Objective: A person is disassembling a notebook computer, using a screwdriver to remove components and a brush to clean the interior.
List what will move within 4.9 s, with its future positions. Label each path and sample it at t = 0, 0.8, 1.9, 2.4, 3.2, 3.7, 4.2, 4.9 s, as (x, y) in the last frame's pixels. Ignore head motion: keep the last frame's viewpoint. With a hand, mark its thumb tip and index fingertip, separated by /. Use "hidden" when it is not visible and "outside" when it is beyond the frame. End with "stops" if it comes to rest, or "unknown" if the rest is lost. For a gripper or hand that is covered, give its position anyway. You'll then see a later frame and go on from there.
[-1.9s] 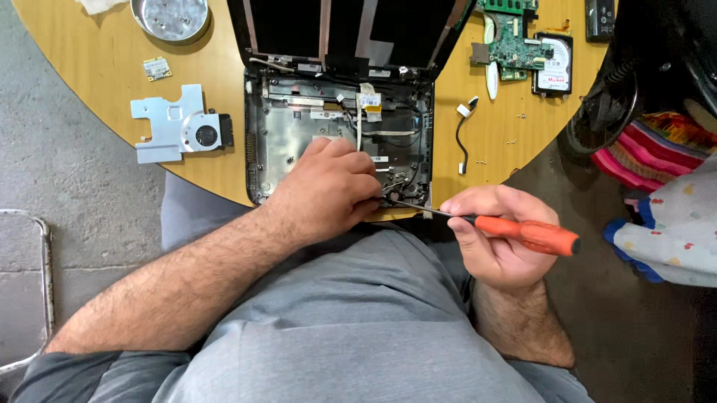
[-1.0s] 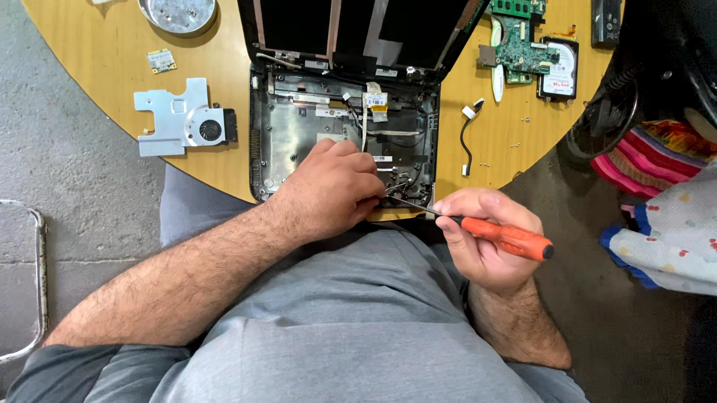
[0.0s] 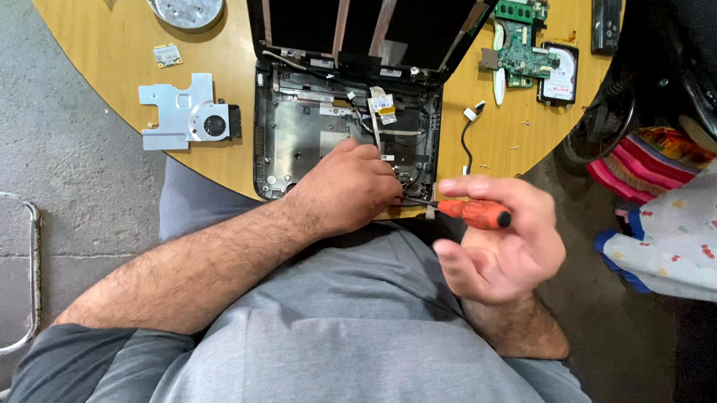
orange-handled screwdriver: (457, 209) (457, 212) (467, 230) (454, 218) (458, 202) (454, 200) (487, 214) (559, 215)
left hand: (397, 199)/(386, 197) (405, 200)/(403, 194) (422, 210)/(415, 204) (417, 205)/(409, 199) (417, 200)/(414, 199) (414, 203)/(403, 192) (391, 201)/(383, 192) (381, 156)/(385, 167)
right hand: (430, 240)/(578, 233) (513, 228)/(484, 203) (436, 238)/(470, 208) (415, 235)/(457, 198) (426, 213)/(449, 184) (421, 199)/(434, 189) (453, 208)/(471, 189) (535, 227)/(572, 221)

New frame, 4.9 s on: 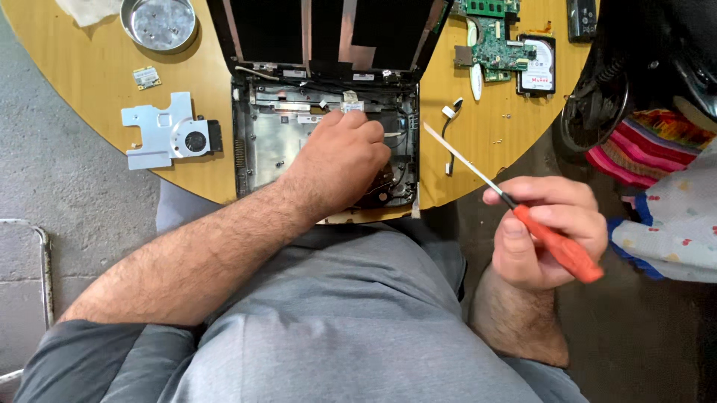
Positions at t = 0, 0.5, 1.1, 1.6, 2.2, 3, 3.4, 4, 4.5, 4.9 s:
orange-handled screwdriver: (515, 206) (482, 175) (426, 152) (404, 134) stops
left hand: (363, 158)/(369, 169) (350, 180)/(347, 173) (276, 184)/(273, 184) stops
right hand: (508, 219)/(544, 211) (462, 195)/(462, 192) (410, 197)/(421, 167) (391, 199)/(395, 199) (378, 203)/(386, 192) (395, 188)/(398, 176) (385, 196)/(390, 186) (394, 196)/(391, 188) (386, 193)/(391, 193) (391, 190)/(392, 187)

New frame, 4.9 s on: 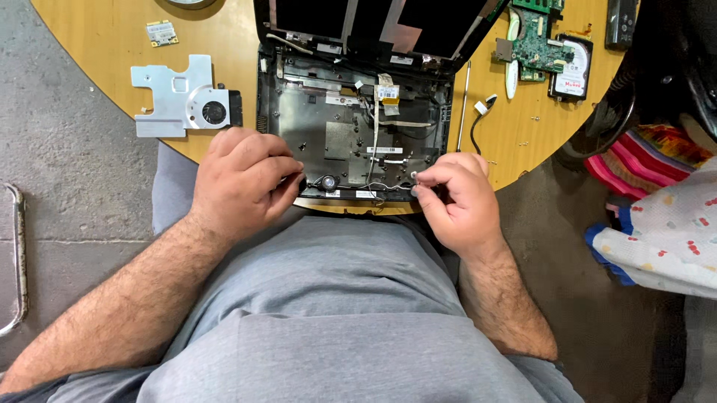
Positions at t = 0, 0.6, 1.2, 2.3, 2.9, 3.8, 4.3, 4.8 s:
small round wired speaker: (418, 190) (431, 210) (451, 206) hidden hidden (422, 217) (433, 201) (427, 212)
small round wired speaker: (328, 182) (328, 182) (325, 184) hidden hidden hidden (302, 185) (302, 185)
left hand: (300, 167)/(297, 170) (316, 178)/(310, 168) (331, 189)/(319, 181) (305, 187)/(305, 192) (302, 183)/(305, 188) (388, 229)/(388, 191) (425, 208)/(431, 189) (420, 217)/(418, 217)
right hand: (418, 184)/(421, 182) (426, 222)/(424, 200) (440, 213)/(444, 196) (459, 214)/(467, 215) (384, 198)/(382, 174) (432, 223)/(427, 197) (444, 212)/(464, 200) (433, 213)/(430, 204)

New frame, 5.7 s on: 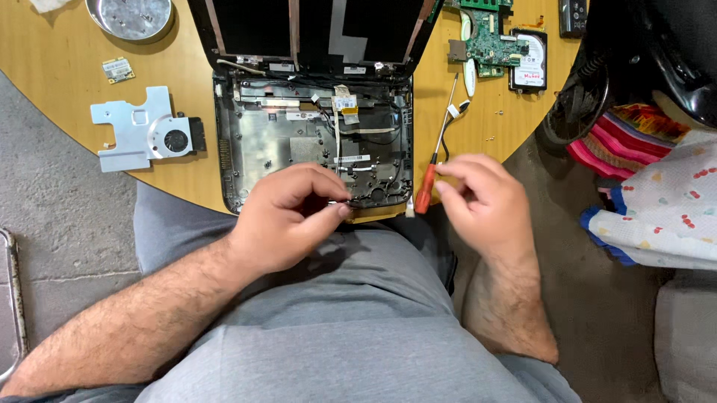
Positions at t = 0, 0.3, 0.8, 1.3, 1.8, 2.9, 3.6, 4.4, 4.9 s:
long black-handled paintbrush: (410, 205) (410, 205) (412, 203) (414, 197) (416, 190) (550, 120) (509, 257) (523, 251) (522, 264)
small round wired speaker: (348, 206) (354, 202) (367, 205) (364, 206) (364, 208) (358, 216) (369, 219) (366, 212) (367, 207)
left hand: (344, 207)/(346, 203) (342, 206)/(341, 201) (355, 216)/(353, 223) (353, 213)/(356, 219) (350, 214)/(353, 218) (347, 219)/(343, 221) (362, 214)/(373, 213) (358, 208)/(368, 205) (356, 204)/(365, 201)
right hand: (441, 178)/(440, 165) (421, 188)/(419, 162) (418, 218)/(415, 192) (410, 203)/(406, 163) (415, 199)/(414, 152) (516, 161)/(499, 170) (393, 230)/(388, 218) (416, 228)/(405, 225) (414, 237)/(404, 231)

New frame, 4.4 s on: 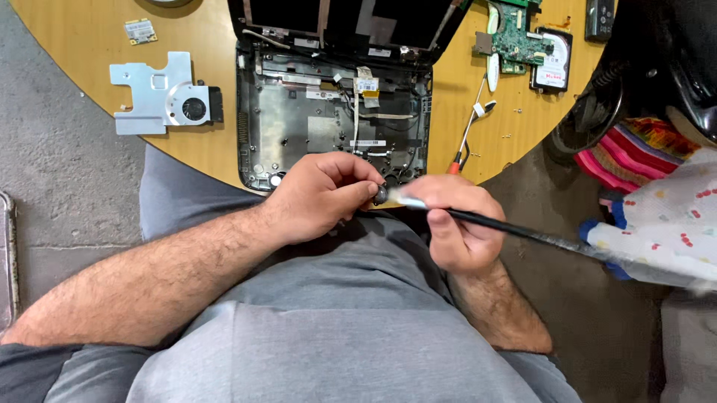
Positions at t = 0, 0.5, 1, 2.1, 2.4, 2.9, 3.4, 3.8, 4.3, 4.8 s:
long black-handled paintbrush: (543, 238) (541, 252) (518, 256) (552, 238) (529, 259) (552, 192) (483, 197) (477, 193) (469, 182) (474, 197)
small round wired speaker: (380, 195) (381, 190) (384, 192) (384, 194) (380, 199) (361, 205) (341, 212) stops
left hand: (372, 190)/(382, 188) (370, 187)/(379, 184) (375, 196)/(392, 177) (376, 203)/(387, 181) (375, 207)/(387, 183) (340, 208)/(357, 212) (336, 207)/(343, 203) stops
right hand: (433, 210)/(421, 208) (431, 219)/(419, 214) (424, 215)/(415, 204) (428, 215)/(423, 214) (419, 216)/(410, 214) (460, 186)/(442, 186) (402, 183)/(402, 188) (405, 173)/(406, 180) (408, 171)/(404, 180) (403, 177)/(404, 180)

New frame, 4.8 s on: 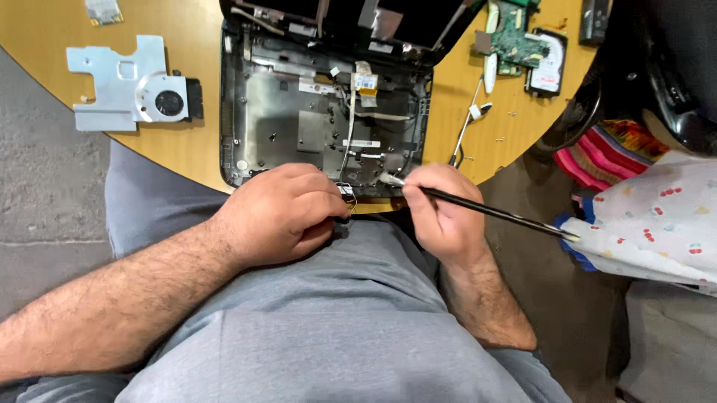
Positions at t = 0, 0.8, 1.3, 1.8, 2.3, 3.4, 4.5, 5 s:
long black-handled paintbrush: (482, 208) (583, 252) (588, 299) (545, 276) (534, 244) (493, 205) (492, 205) (505, 224)
small round wired speaker: (341, 222) (337, 228) (342, 220) (355, 228) (358, 241) (346, 218) (346, 212) (327, 199)
left hand: (334, 216)/(345, 215) (330, 221)/(339, 216) (326, 218)/(344, 214) (347, 224)/(357, 221) (351, 235)/(365, 236) (340, 213)/(353, 214) (338, 209)/(351, 208) (323, 201)/(327, 194)
right hand: (408, 185)/(408, 188) (519, 239)/(498, 232) (529, 281)/(514, 266) (491, 250)/(470, 234) (463, 216)/(446, 201) (413, 181)/(412, 183) (415, 185)/(414, 191) (423, 206)/(416, 197)

